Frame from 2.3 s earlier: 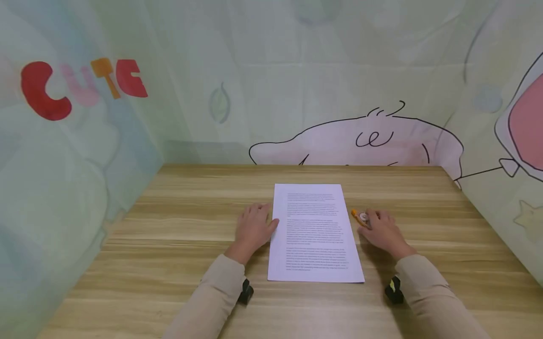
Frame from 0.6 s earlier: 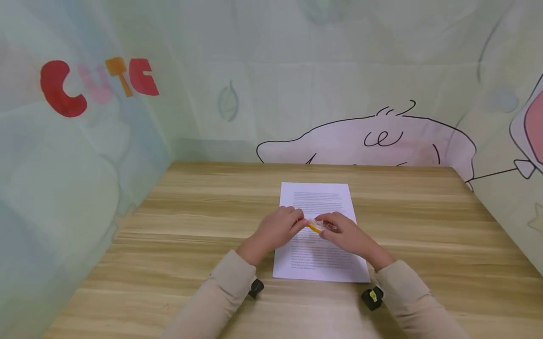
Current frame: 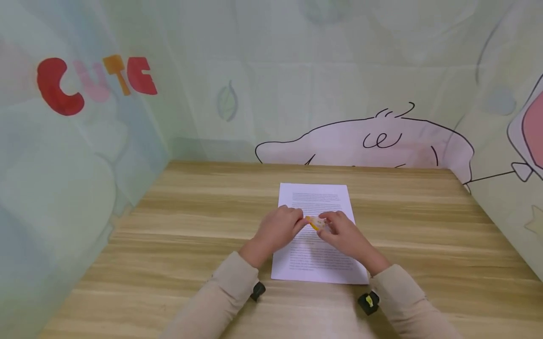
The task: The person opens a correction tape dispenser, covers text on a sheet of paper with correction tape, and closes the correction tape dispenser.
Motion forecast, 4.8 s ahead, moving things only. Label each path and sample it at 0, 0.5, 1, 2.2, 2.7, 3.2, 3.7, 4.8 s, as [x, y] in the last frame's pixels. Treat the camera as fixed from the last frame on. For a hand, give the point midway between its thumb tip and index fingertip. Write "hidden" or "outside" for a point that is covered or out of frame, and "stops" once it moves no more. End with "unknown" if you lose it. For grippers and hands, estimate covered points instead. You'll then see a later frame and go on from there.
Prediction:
orange and clear correction tape dispenser: [316, 223] [318, 224] [320, 225] [331, 195] [319, 193] [319, 192] [318, 193] [323, 193]
left hand: [293, 222] [299, 229] [299, 232] [298, 240] [301, 240] unknown
right hand: [308, 224] [305, 225] [310, 224] [323, 192] [312, 189] stops

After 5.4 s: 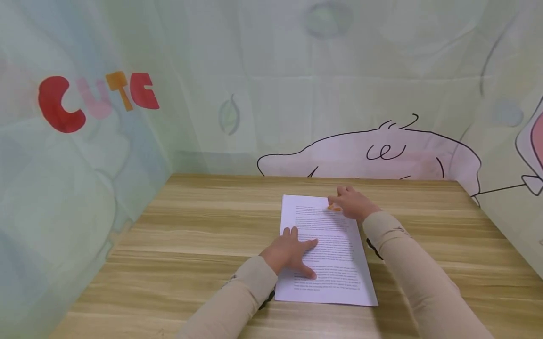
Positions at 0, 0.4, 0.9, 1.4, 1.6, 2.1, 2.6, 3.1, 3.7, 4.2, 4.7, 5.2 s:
orange and clear correction tape dispenser: [335, 207] [343, 200] [340, 205] [339, 207] [340, 207] [339, 208] [333, 209] [337, 210] [337, 211] [341, 211] [346, 211] [351, 211]
right hand: [325, 203] [335, 198] [333, 203] [331, 203] [332, 204] [330, 204] [324, 204] [327, 205] [328, 207] [330, 208] [335, 208] [340, 209]

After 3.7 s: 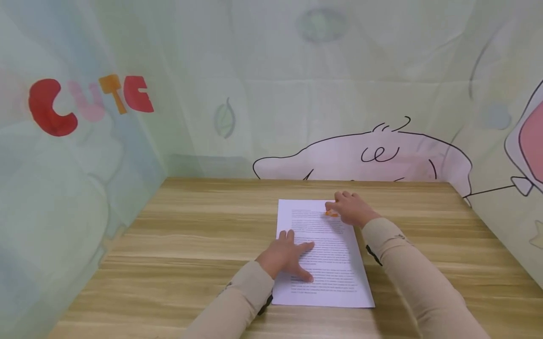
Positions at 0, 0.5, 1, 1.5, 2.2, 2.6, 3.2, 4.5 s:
orange and clear correction tape dispenser: [333, 213] [336, 213] [341, 213] [346, 213] [347, 204] [340, 204] [316, 209] [298, 216]
right hand: [323, 209] [326, 210] [331, 210] [335, 211] [338, 203] [331, 203] [308, 207] [289, 213]

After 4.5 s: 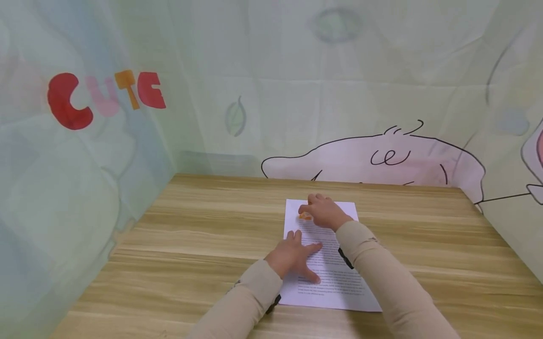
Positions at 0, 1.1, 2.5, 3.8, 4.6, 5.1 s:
orange and clear correction tape dispenser: [305, 217] [307, 216] [318, 216] [329, 217] [346, 217] [344, 220]
right hand: [297, 213] [297, 214] [309, 216] [318, 216] [337, 213] [334, 217]

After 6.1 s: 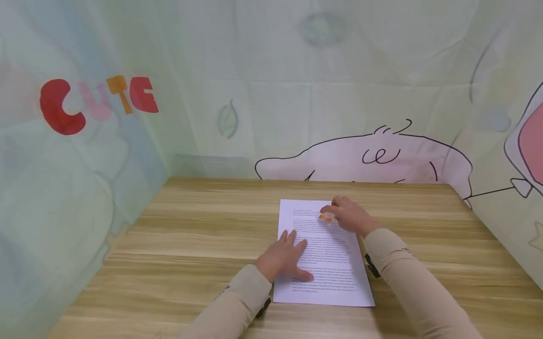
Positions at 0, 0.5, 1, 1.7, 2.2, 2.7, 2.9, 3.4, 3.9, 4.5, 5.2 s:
orange and clear correction tape dispenser: [327, 217] [321, 218] [321, 220] [320, 220] [322, 220] [326, 220] [329, 221] [336, 221] [342, 222] [349, 222] [347, 214]
right hand: [319, 213] [313, 214] [310, 216] [310, 217] [312, 217] [316, 217] [319, 218] [326, 218] [333, 219] [339, 220] [338, 211]

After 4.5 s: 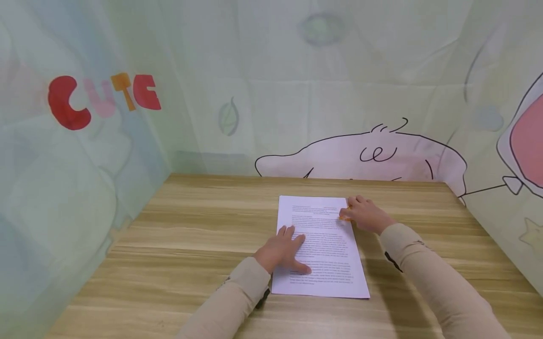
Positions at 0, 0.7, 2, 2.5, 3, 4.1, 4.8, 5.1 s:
orange and clear correction tape dispenser: [346, 218] [344, 210] [317, 214] [305, 215] [303, 216] [303, 218] [307, 218] [312, 218]
right hand: [336, 216] [335, 207] [307, 211] [297, 211] [294, 212] [294, 216] [299, 216] [303, 216]

